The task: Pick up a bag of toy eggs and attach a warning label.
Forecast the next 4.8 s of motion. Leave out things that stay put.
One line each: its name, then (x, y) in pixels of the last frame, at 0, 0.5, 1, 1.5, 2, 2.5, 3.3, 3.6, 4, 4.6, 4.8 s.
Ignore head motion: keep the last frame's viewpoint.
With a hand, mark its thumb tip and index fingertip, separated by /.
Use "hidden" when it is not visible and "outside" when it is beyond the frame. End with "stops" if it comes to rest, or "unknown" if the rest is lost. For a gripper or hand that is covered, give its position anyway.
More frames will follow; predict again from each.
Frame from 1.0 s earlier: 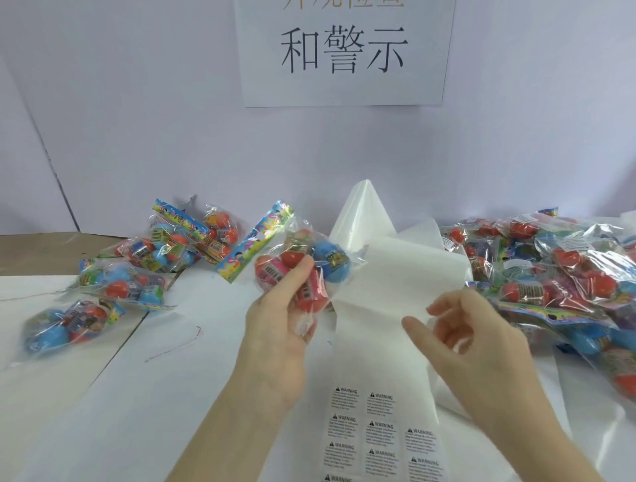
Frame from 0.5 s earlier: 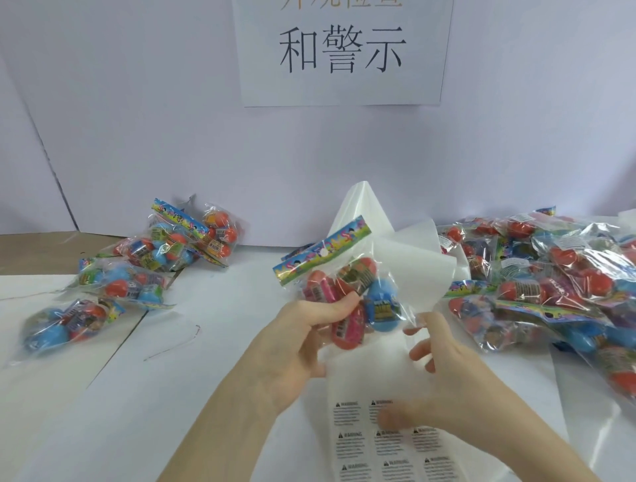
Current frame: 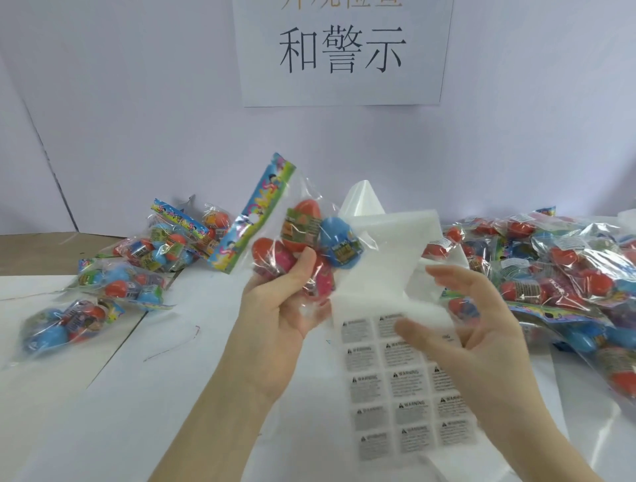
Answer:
clear bag of toy eggs: (293, 238) (338, 256) (332, 261) (339, 271) (337, 272) (337, 270) (339, 274) (318, 268) (316, 256) (358, 298) (358, 297)
white backing strip of warning labels: (386, 308) (389, 308) (389, 305) (391, 305) (387, 306) (387, 308) (387, 316) (386, 316) (380, 368) stops
small white warning label: (390, 325) (390, 320) (387, 321) (389, 324) (385, 324) hidden hidden hidden (443, 313) (414, 331) (411, 331)
left hand: (325, 261)/(333, 240) (359, 282)/(371, 264) (352, 274)/(378, 258) (349, 277)/(373, 257) (345, 275)/(365, 256) (343, 276)/(370, 254) (351, 281)/(371, 265) (334, 277)/(351, 266) (341, 278)/(335, 264) (383, 306)/(379, 303) (384, 304)/(384, 310)
right hand: (386, 328)/(416, 272) (387, 328)/(389, 316) (396, 314)/(389, 299) (397, 312)/(394, 305) (396, 312)/(393, 312) (399, 325)/(386, 321) (390, 326)/(390, 330) (394, 341)/(400, 330) (413, 321)/(442, 301) (403, 342)/(395, 322) (400, 337)/(387, 321)

